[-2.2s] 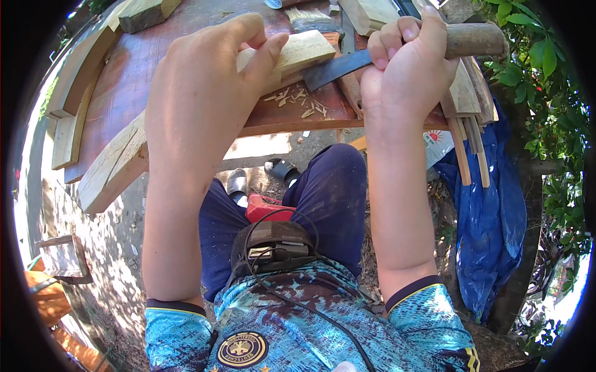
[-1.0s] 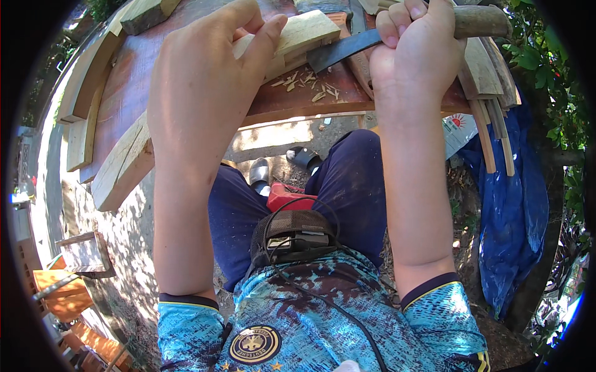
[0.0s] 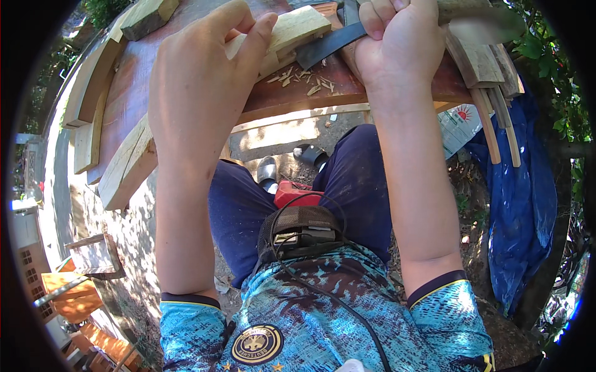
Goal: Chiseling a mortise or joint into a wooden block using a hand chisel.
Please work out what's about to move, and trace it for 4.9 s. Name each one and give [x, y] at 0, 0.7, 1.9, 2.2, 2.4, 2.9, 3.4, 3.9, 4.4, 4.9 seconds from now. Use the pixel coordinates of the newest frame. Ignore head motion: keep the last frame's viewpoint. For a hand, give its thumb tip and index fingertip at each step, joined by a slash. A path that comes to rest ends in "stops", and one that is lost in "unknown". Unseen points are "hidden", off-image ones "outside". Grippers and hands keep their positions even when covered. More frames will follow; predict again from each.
long curved pale wooden piece with mortise: [209, 89] [206, 89] [207, 90] [205, 90] [201, 96] [203, 88] [196, 82] [206, 93] [204, 115] [212, 122]
wooden-handled chisel: [400, 17] [406, 22] [383, 22] [404, 19] [376, 20] [374, 25] [430, 17] outside outside outside
left hand: [274, 24]/[235, 38] [271, 25]/[235, 40] [274, 13]/[249, 42] [268, 18]/[239, 42] [272, 12]/[252, 45] [264, 24]/[231, 44] [269, 77]/[245, 27] [268, 84]/[253, 48] [281, 89]/[259, 64] [293, 99]/[270, 65]
right hand: outside/[409, 0] outside outside outside outside outside outside/[436, 9] unknown

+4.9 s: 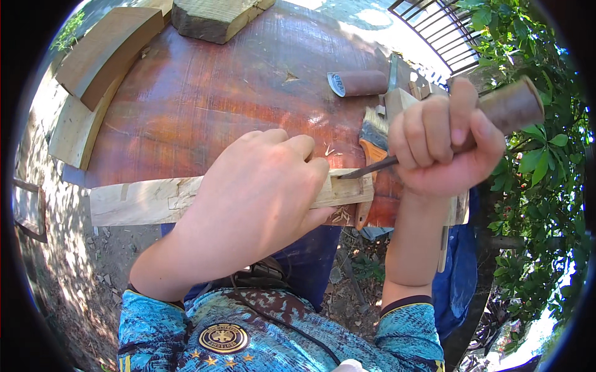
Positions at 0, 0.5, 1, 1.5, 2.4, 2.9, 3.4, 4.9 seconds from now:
long curved pale wooden piece with mortise: [237, 195] [228, 195] [229, 191] [234, 203] [229, 206] [226, 209] [232, 206] [241, 184]
wooden-handled chisel: [445, 138] [432, 238] [444, 150] [449, 234] [442, 232] [438, 230] [424, 122] [410, 102]
left hand: [316, 211]/[311, 174] [317, 221]/[307, 186] [309, 211]/[307, 173] [309, 224]/[306, 188] [308, 226]/[303, 191] [312, 221]/[303, 199] [308, 218]/[303, 185] [291, 196]/[298, 150]
right hand: [485, 126]/[463, 146] [437, 310]/[436, 269] [473, 146]/[458, 158] [484, 282]/[472, 256] [456, 294]/[454, 261] [452, 274]/[457, 250] [447, 80]/[449, 104] [414, 47]/[411, 91]

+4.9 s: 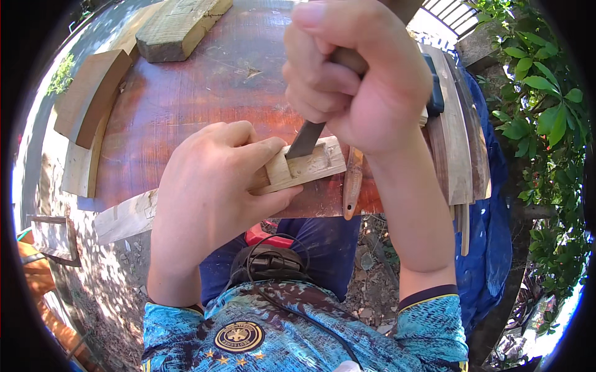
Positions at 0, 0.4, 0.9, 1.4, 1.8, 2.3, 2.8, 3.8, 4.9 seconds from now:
long curved pale wooden piece with mortise: [222, 189] [226, 186] [222, 185] [227, 191] [228, 190] [232, 191] [231, 193] [233, 194] [219, 169]
wooden-handled chisel: [349, 60] [312, 58] [342, 49] [311, 61] [349, 50] [331, 60] hidden [326, 73] [367, 47]
left hand: [276, 192]/[272, 145] [277, 195]/[269, 144] [271, 195]/[265, 145] [274, 204]/[271, 152] [268, 208]/[270, 151] [269, 214]/[275, 154] [269, 215]/[272, 156] [265, 221]/[274, 158] [276, 183]/[272, 127]
right hand: outside/[348, 48] [277, 5]/[294, 24] outside/[334, 33] [279, 21]/[309, 43] [331, 6]/[355, 46] [306, 24]/[332, 51] unknown

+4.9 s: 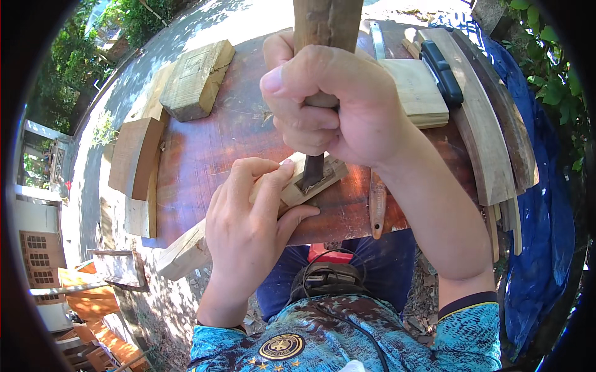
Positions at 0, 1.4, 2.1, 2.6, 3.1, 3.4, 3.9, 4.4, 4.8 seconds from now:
long curved pale wooden piece with mortise: [251, 209] [242, 193] [239, 200] [242, 196] [242, 197] [242, 200] stops
wooden-handled chisel: [321, 84] [290, 51] [278, 65] [318, 66] [305, 57] [296, 44] [302, 45] [308, 67] [302, 61]
left hand: [307, 212]/[287, 167] [294, 182]/[285, 139] [301, 182]/[288, 142] [300, 177]/[286, 138] [301, 176]/[285, 142] [303, 179]/[286, 145] [300, 180]/[286, 149] [303, 183]/[289, 148] [304, 187]/[290, 151]
right hand: [266, 72]/[309, 91] [246, 35]/[267, 56] [241, 49]/[279, 59] [300, 75]/[329, 68] [295, 49]/[318, 49] [262, 25]/[299, 29] [266, 27]/[298, 37] [278, 40]/[310, 51] [278, 40]/[313, 44]

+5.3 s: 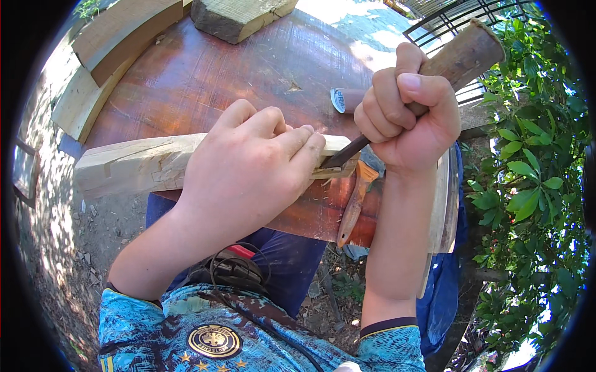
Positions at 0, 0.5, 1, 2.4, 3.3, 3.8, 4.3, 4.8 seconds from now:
long curved pale wooden piece with mortise: [219, 157] [217, 156] [217, 155] [222, 142] [224, 138] [211, 132] [175, 127] [179, 126]
wooden-handled chisel: [416, 100] [430, 114] [424, 118] [429, 104] [397, 101] [353, 64] [389, 60] [360, 61]
left hand: [294, 174]/[312, 136] [291, 170]/[307, 134] [291, 170]/[309, 133] [296, 147]/[306, 108] [282, 123]/[297, 93] [274, 113]/[280, 80] [250, 93]/[249, 60] [252, 91]/[252, 60]
right hand: [413, 76]/[416, 94] [443, 106]/[441, 113] [426, 95]/[428, 109] [412, 52]/[407, 90] [422, 67]/[411, 85] [351, 59]/[355, 59] [345, 49]/[336, 71] [316, 79]/[327, 75]

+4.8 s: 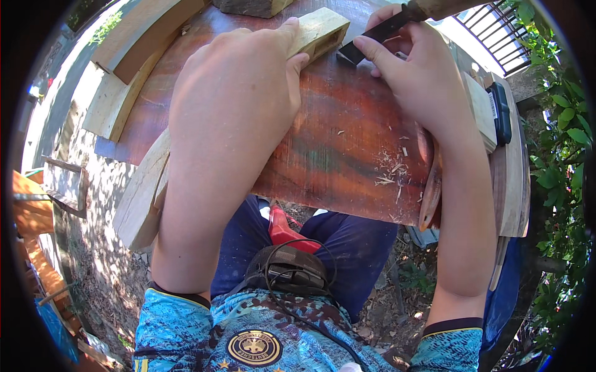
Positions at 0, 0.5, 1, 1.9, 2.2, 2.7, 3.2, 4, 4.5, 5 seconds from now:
wooden-handled chisel: [410, 13] [384, 3] outside [370, 12] [371, 18] [353, 21] [372, 21] [365, 20] [356, 16] [346, 22]
left hand: [297, 58]/[289, 27] [294, 58]/[286, 32] [296, 56]/[289, 30] [297, 54]/[289, 27] [302, 57]/[295, 26] [302, 54]/[294, 22] [312, 59]/[304, 29] [301, 55]/[294, 21] [299, 54]/[289, 22] [295, 57]/[289, 23]
right hand: [367, 37]/[378, 34] [344, 34]/[364, 35] [344, 33]/[357, 30] [344, 35]/[350, 33] [352, 24]/[358, 23] [341, 30]/[354, 32] [350, 28]/[357, 28] [345, 27]/[358, 33] [332, 41]/[344, 43] [337, 30]/[349, 32]

